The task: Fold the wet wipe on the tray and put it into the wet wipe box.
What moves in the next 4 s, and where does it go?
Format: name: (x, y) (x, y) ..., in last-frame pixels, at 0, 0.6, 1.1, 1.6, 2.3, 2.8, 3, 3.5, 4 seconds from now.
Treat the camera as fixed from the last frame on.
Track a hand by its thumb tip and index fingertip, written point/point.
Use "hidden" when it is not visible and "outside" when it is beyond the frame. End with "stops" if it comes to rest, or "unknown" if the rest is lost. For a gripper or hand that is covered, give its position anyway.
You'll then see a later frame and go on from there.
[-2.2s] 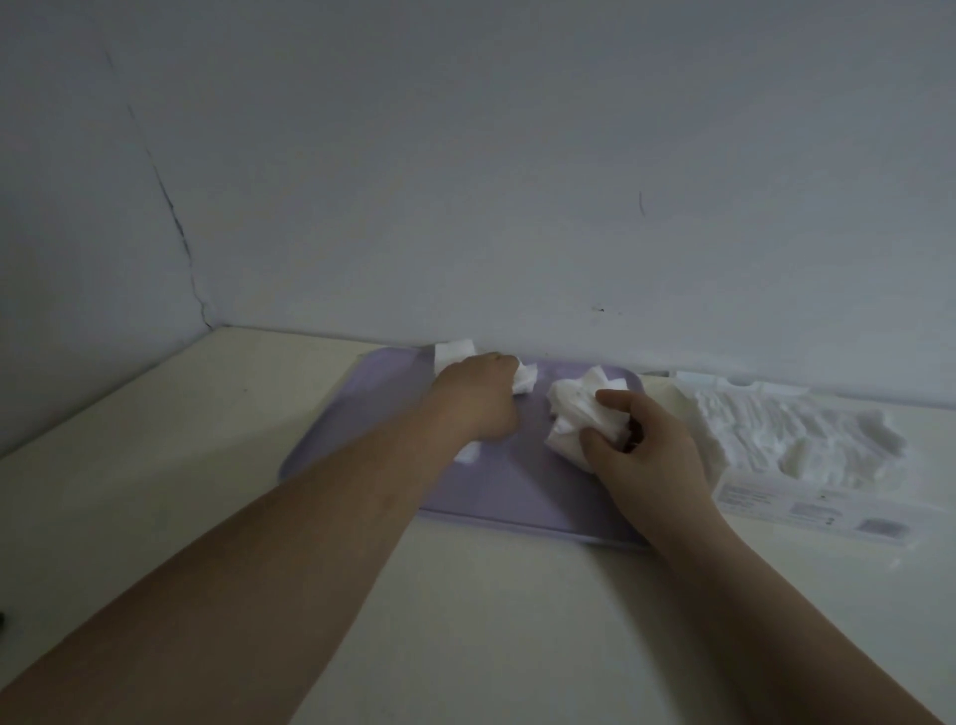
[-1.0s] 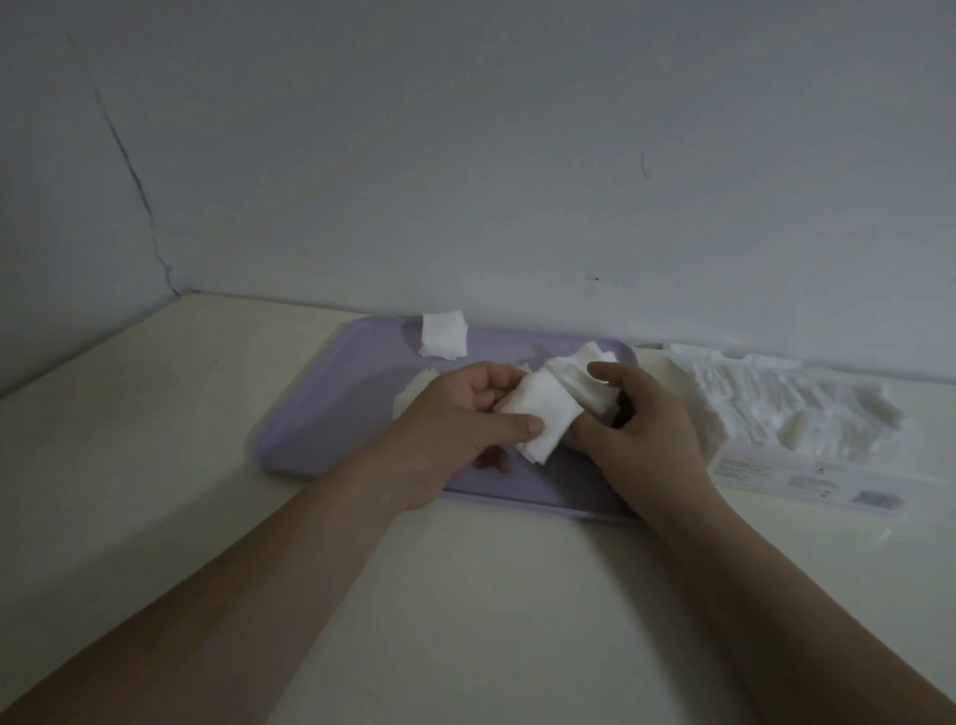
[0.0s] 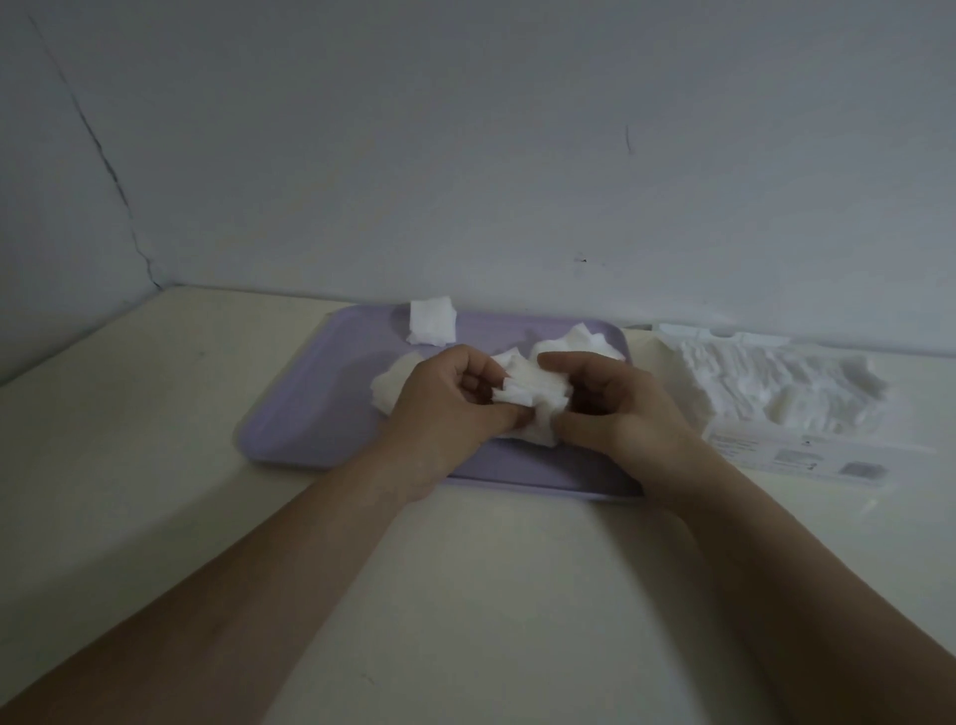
bunch of white wet wipes: (535, 398) (533, 392) (536, 403) (539, 399) (537, 396) (582, 357) (694, 345) (839, 379) hidden
white wet wipe: (529, 405) (530, 399) (533, 411) (537, 406) (537, 402) (581, 366) (690, 357) (829, 386) hidden
left hand: (530, 413)/(506, 385) (517, 399)/(495, 388) (524, 403)/(513, 386) (543, 430)/(531, 385) (545, 417)/(528, 399) (567, 361)/(577, 350) (664, 342)/(674, 345) (751, 411)/(762, 408) (752, 406)/(762, 403)
right hand: (553, 424)/(547, 368) (567, 384)/(559, 359) (569, 395)/(549, 371) (558, 417)/(544, 351) (538, 440)/(540, 340) (584, 374)/(570, 365) (697, 346)/(682, 346) (796, 386)/(894, 403) (793, 423)/(820, 386)

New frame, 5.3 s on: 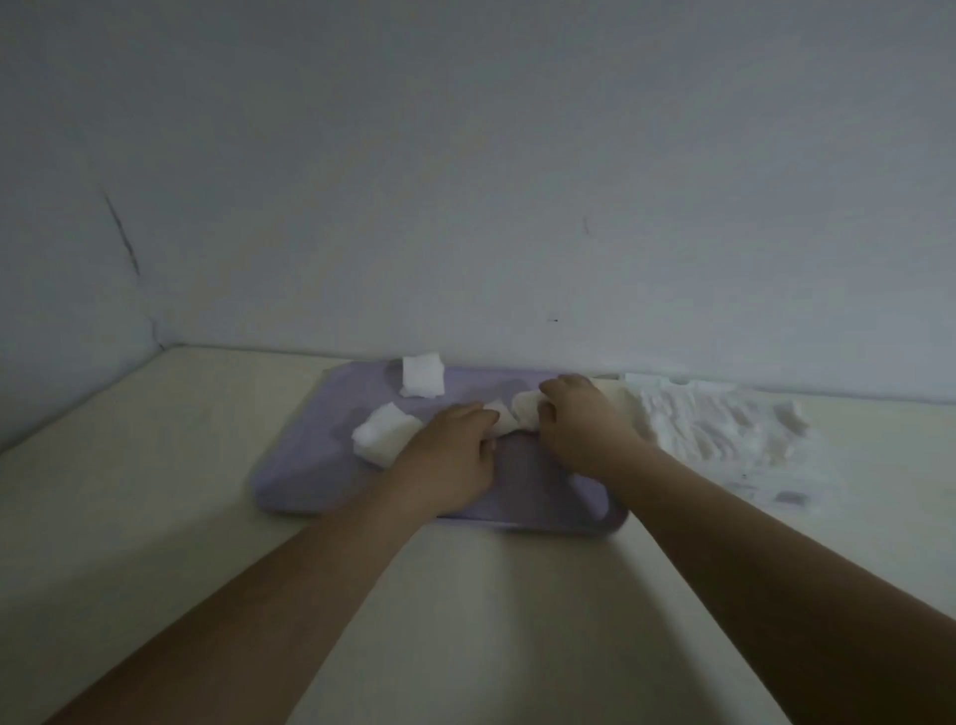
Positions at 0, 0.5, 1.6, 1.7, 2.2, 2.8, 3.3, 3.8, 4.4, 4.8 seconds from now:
small folded white wet wipe: (500, 419) (486, 412) (520, 471) (520, 470) (522, 461) (521, 459) (517, 461) (525, 453) stops
crumpled white wet wipe: (530, 408) (532, 413) (521, 439) (519, 440) (524, 450) (518, 448) (512, 450) (523, 443) stops
left hand: (489, 442)/(487, 436) (495, 427)/(478, 421) (509, 472)/(499, 455) (511, 471)/(498, 457) (499, 444)/(507, 451) (492, 434)/(498, 444) (479, 433)/(490, 443) (492, 440)/(503, 429) (518, 475)/(525, 446) (518, 472)/(524, 449)
right hand: (547, 409)/(549, 409) (534, 415)/(539, 405) (544, 461)/(520, 426) (542, 476)/(518, 430) (557, 458)/(527, 421) (546, 458)/(546, 440) (549, 471)/(539, 455) (549, 440)/(541, 423) (567, 459)/(541, 414) (552, 464)/(539, 409)

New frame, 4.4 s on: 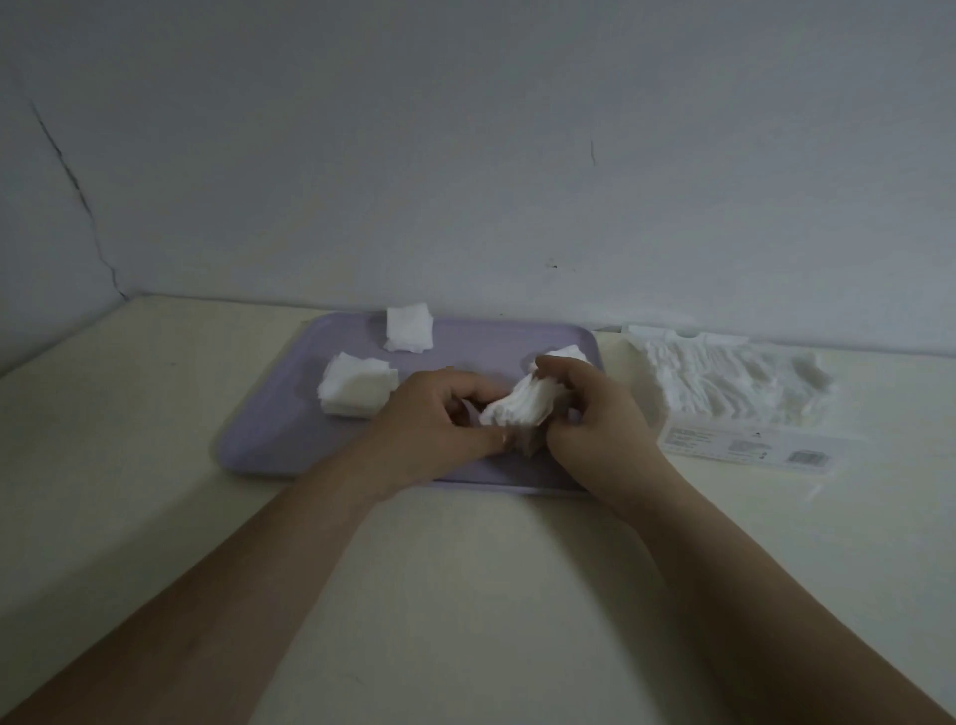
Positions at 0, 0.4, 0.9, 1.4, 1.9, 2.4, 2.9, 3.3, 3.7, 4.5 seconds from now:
small folded white wet wipe: (521, 407) (520, 403) (517, 402) (516, 412) (508, 414) (527, 367) (675, 374) (833, 393) hidden hidden
crumpled white wet wipe: (521, 401) (520, 397) (516, 397) (516, 405) (508, 410) (527, 360) (676, 366) (836, 389) hidden hidden
left hand: (513, 434)/(521, 402) (512, 431)/(519, 406) (525, 444)/(517, 418) (521, 461)/(513, 413) (501, 433)/(501, 413) (517, 382)/(533, 350) (653, 382)/(682, 357) (764, 407)/(787, 385) (746, 419)/(765, 408) (731, 408)/(749, 406)
right hand: (566, 417)/(539, 368) (550, 423)/(536, 363) (542, 437)/(535, 359) (535, 427)/(520, 362) (515, 434)/(515, 429) (538, 395)/(533, 347) (694, 366)/(695, 361) (841, 369)/(885, 405) (832, 393)/(820, 378) (780, 346)/(807, 376)

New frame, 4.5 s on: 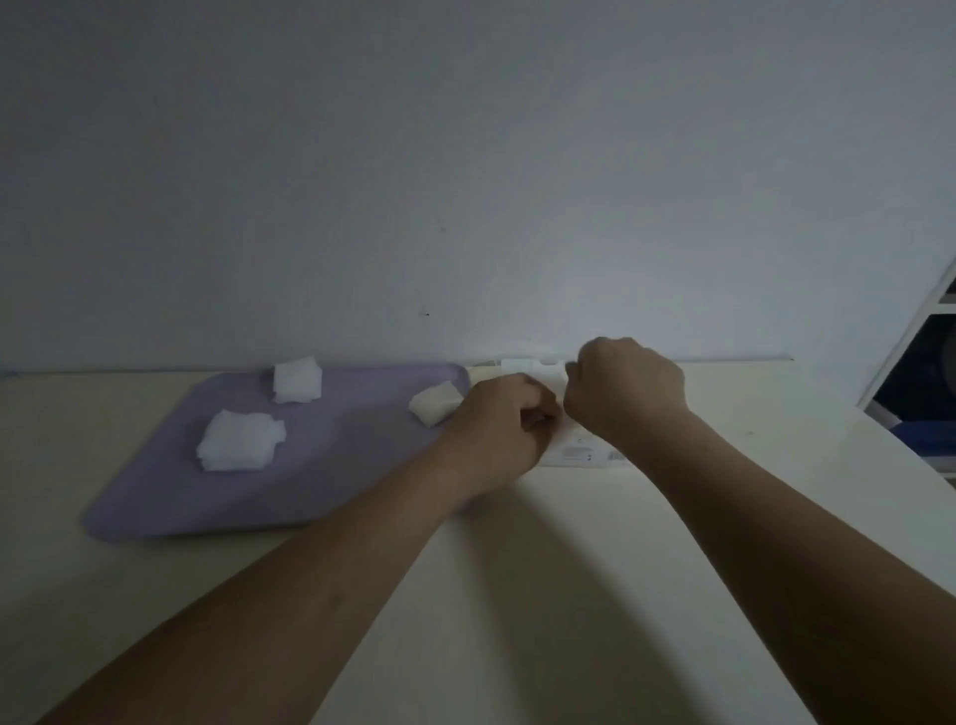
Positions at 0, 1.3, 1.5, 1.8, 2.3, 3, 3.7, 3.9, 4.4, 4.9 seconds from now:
folded white wet wipe: (436, 402) (372, 439) (382, 428) (392, 416) (395, 404) (365, 414) (401, 403) (401, 410) (407, 408) (368, 424)
thick stack of white wet wipes: (241, 441) (313, 440) (316, 444) (317, 429) (328, 437) (351, 431) (339, 428) (337, 431) (332, 416) (351, 435)
left hand: (548, 419)/(562, 416) (319, 438)/(301, 435) (321, 454)/(308, 437) (309, 439)/(312, 408) (316, 436)/(319, 422) (343, 432)/(336, 389) (318, 425)/(310, 397) (330, 445)/(326, 411) (319, 424)/(327, 407) (336, 437)/(334, 415)
right hand: (577, 367)/(594, 388) (376, 441)/(389, 435) (377, 429)/(390, 422) (403, 419)/(390, 410) (407, 405)/(402, 399) (377, 419)/(363, 404) (412, 405)/(408, 375) (409, 414)/(401, 392) (409, 412)/(399, 395) (387, 435)/(361, 412)

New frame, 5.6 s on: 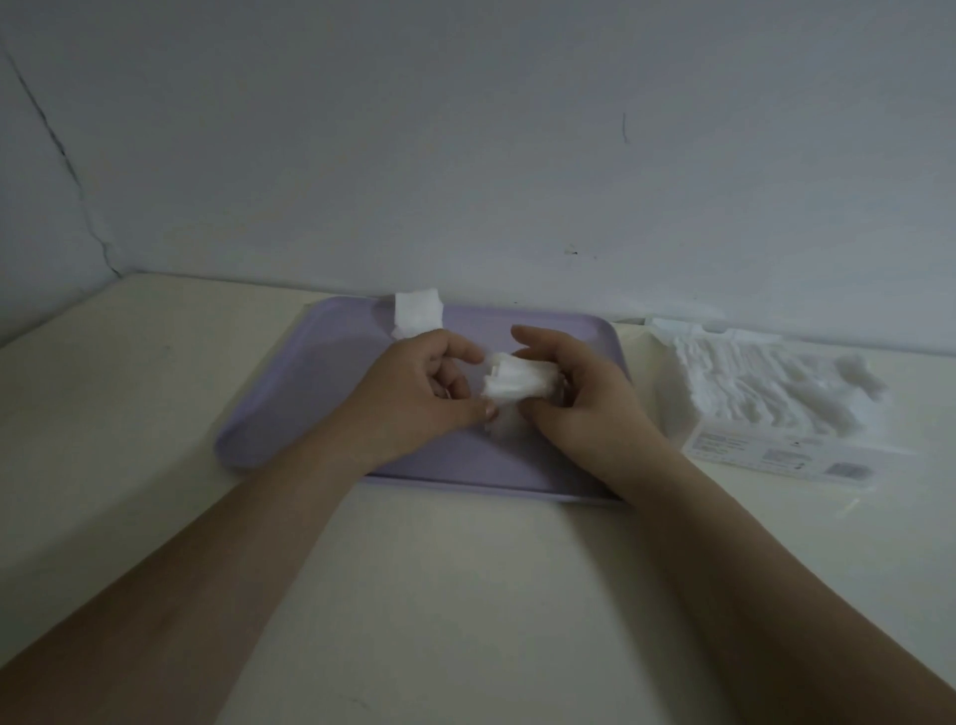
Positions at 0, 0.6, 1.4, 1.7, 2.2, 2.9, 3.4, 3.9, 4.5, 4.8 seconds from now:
folded white wet wipe: (520, 387) (507, 396) (501, 377) (518, 369) (528, 379) (533, 376) (531, 370) (514, 376) (502, 386) (500, 388)
thick stack of white wet wipes: (517, 393) (506, 402) (498, 381) (517, 374) (526, 382) (532, 380) (531, 375) (515, 378) (502, 389) (500, 391)
square folded white wet wipe: (418, 312) (418, 312) (418, 312) (418, 312) (428, 314) (456, 395) (484, 405) (497, 414) (500, 396) (496, 397)
left hand: (493, 410)/(484, 365) (500, 416)/(501, 375) (488, 375)/(483, 364) (496, 374)/(470, 382) (435, 340)/(425, 300) (467, 402)/(435, 387) (485, 427)/(483, 388) (485, 421)/(488, 379) (504, 421)/(499, 377) (515, 425)/(502, 385)
right hand: (536, 407)/(517, 338) (521, 356)/(527, 328) (509, 388)/(498, 351) (526, 370)/(520, 346) (527, 368)/(532, 351) (531, 376)/(543, 323) (529, 379)/(545, 333) (517, 400)/(514, 360) (508, 427)/(495, 349) (507, 367)/(501, 335)

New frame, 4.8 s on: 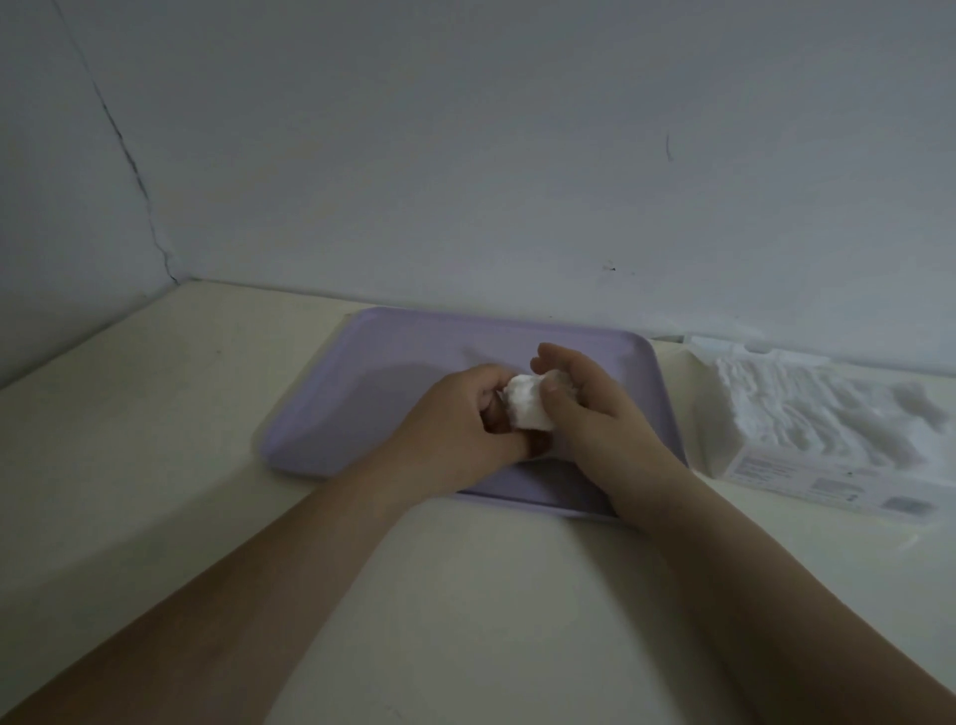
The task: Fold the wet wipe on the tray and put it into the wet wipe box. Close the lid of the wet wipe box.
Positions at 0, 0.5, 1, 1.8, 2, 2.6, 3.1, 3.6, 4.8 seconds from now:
folded white wet wipe: (535, 404) (539, 392) (703, 402) outside outside hidden hidden hidden hidden
thick stack of white wet wipes: (535, 407) (539, 395) (702, 404) outside outside hidden hidden hidden hidden
square folded white wet wipe: (532, 413) (540, 400) (735, 417) outside outside hidden hidden hidden hidden
wet wipe box with lid: (822, 426) (822, 426) (822, 426) (822, 426) (822, 426) (822, 426) (822, 426) (796, 427) (804, 443)
left hand: (549, 442)/(537, 401) (539, 423)/(534, 381) (697, 414)/(707, 376) (878, 473)/(916, 504) (872, 458)/(894, 477) (859, 441)/(895, 453) (861, 441)/(892, 451) (738, 381)/(702, 357) (735, 479)/(772, 412)
right hand: (543, 383)/(537, 351) (544, 435)/(532, 348) (713, 423)/(685, 406) outside outside (902, 441)/outside (887, 429)/(925, 449) (877, 397)/(893, 401) (947, 436)/(892, 430)

